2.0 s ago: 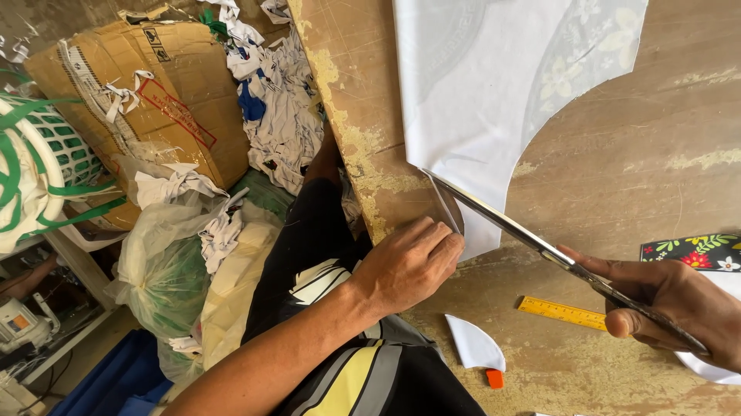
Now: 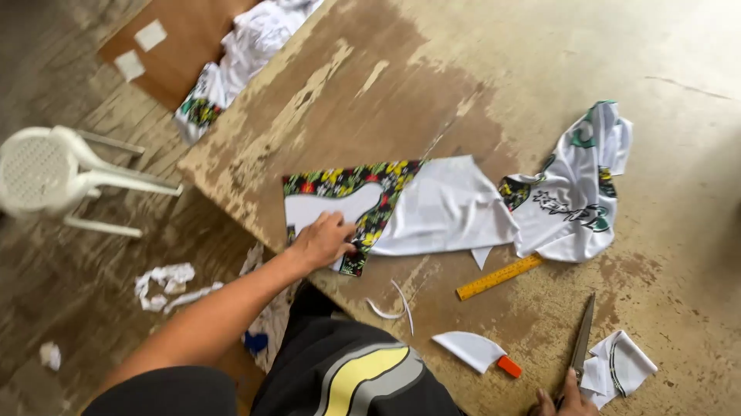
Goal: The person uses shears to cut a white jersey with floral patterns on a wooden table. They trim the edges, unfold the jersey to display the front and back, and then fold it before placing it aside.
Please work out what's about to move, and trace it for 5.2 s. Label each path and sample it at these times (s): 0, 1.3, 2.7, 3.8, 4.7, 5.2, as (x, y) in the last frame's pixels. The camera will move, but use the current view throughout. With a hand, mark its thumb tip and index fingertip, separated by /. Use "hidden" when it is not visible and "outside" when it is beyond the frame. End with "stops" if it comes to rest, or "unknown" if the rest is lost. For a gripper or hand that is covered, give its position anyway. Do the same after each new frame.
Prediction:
jersey front panel with BRENN logo: (394, 214) (575, 10) (392, 167) (377, 177) (397, 184) (381, 194)
left hand: (358, 246)/(353, 233) outside (359, 140)/(372, 111) (311, 148)/(318, 111) (286, 215)/(280, 176) (322, 194)/(323, 166)
right hand: (531, 375)/(565, 355) (627, 87)/(627, 87) (422, 120)/(434, 107) (410, 153)/(440, 130) (396, 265)/(428, 246) (401, 235)/(431, 219)

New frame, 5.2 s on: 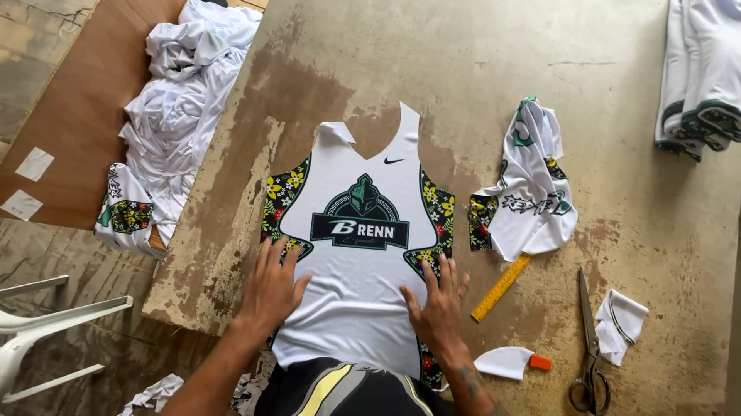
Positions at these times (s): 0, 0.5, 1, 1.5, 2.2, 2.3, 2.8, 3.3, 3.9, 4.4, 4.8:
jersey front panel with BRENN logo: (359, 243) (368, 239) (362, 201) stops
jersey back panel with number 8: (527, 185) (527, 185) (527, 185) (527, 185) (545, 170) (544, 180) (498, 250) (402, 142) (399, 106) (362, 201) (384, 330)
left hand: (309, 275)/(299, 246) (333, 114)/(339, 114) (349, 94)/(342, 64) (283, 278)/(266, 267) (309, 285)/(284, 258) (358, 271)/(341, 233) (573, 85)/(586, 93) outside (259, 159)/(269, 138) (338, 326)/(353, 293) (396, 310)/(385, 293)
right hand: (402, 286)/(422, 260) (400, 129)/(412, 121) (410, 91)/(431, 67) (499, 230)/(509, 219) (542, 202)/(539, 201) (572, 183)/(567, 184) (558, 239)/(610, 195) (563, 107)/(569, 106) (508, 254)/(504, 219) (464, 240)/(473, 225) (392, 323)/(445, 272)

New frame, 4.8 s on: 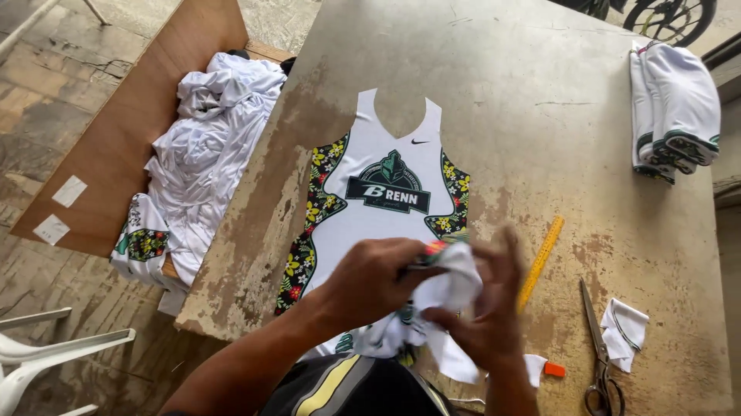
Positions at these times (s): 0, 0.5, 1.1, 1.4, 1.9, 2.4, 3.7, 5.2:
jersey back panel with number 8: (423, 306) (403, 245) (411, 124) (402, 170) (388, 196) (387, 208) (378, 244) (397, 220)
left hand: (439, 277)/(429, 263) (324, 146)/(322, 137) (308, 155)/(322, 131) (327, 227)/(333, 213) (310, 279)/(315, 270) (298, 294)/(283, 279) (283, 262)/(275, 262) (306, 250)/(292, 227)
right hand: (426, 308)/(469, 261) (522, 242)/(518, 225) (529, 204)/(534, 184) (457, 234)/(467, 229) (457, 280)/(476, 270) (465, 300)/(486, 289) (464, 292)/(476, 291) (491, 281)/(503, 271)

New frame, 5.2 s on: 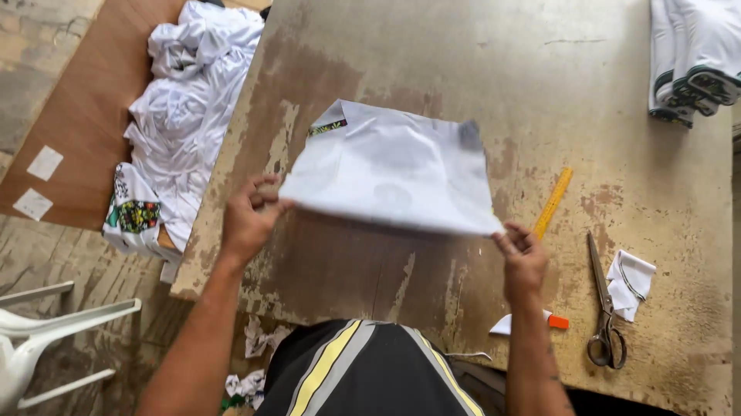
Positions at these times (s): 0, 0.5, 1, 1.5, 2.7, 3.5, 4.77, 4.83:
jersey back panel with number 8: (394, 171) (385, 226) (415, 245) (402, 242) (419, 227) (478, 256) (728, 25) (728, 25)
left hand: (296, 207)/(279, 184) (302, 266)/(293, 250) (457, 173)/(470, 169) (378, 192)/(394, 186) (347, 247)/(354, 240) (417, 174)/(410, 146) unknown
right hand: (495, 233)/(507, 222) (479, 282)/(491, 281) (503, 280)/(507, 278) (420, 297)/(440, 271) (442, 299)/(446, 289) (499, 265)/(483, 251) outside outside

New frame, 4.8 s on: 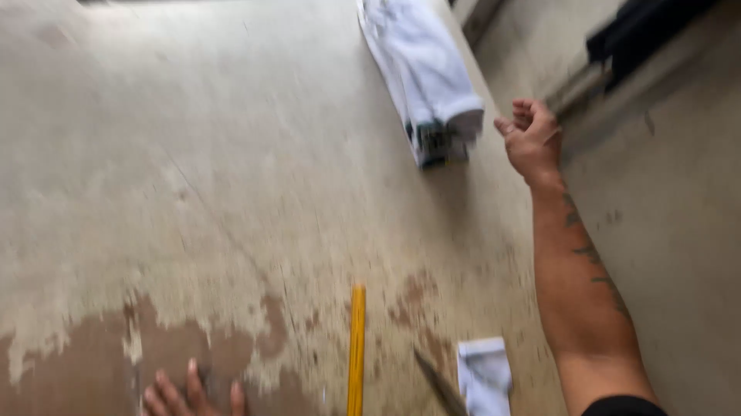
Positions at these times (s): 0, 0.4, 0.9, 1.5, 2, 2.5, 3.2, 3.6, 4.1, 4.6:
yellow ruler: (357, 350) (357, 350) (357, 350) (363, 367) (479, 317) hidden hidden hidden hidden hidden
white fabric scrap with dark curved stripe: (484, 376) (521, 377) hidden hidden hidden hidden hidden hidden hidden hidden
left hand: (238, 388)/(191, 366) (236, 386)/(189, 368) outside outside outside/(482, 396) outside outside outside outside unknown
right hand: (497, 118)/(514, 105) (547, 398)/(550, 389) outside outside (464, 374)/(456, 355) unknown

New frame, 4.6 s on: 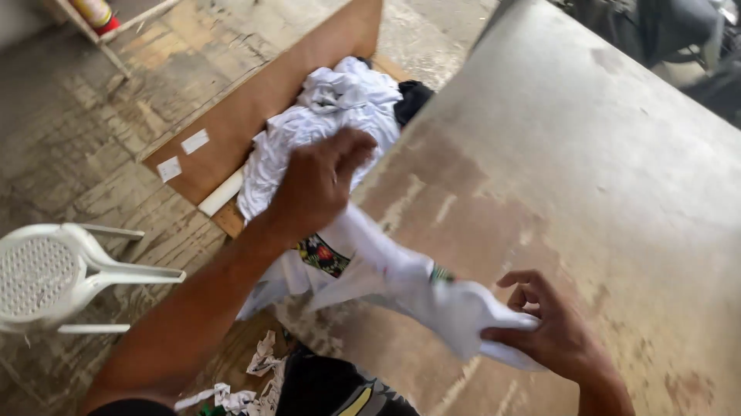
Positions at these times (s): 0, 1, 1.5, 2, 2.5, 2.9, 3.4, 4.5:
uncut printed jersey sheet with number 10: (376, 277) (570, 311) (599, 283) (635, 189) (540, 231) (529, 284) (529, 319) (532, 252)
left hand: (368, 169)/(372, 162) outside (507, 103)/(526, 81) (480, 83)/(493, 73) (425, 280)/(434, 250) (474, 411)/(472, 398) (417, 293)/(409, 254) unknown
right hand: (498, 325)/(504, 283) outside outside outside (594, 358)/(619, 341) outside/(657, 406) outside/(580, 398) unknown

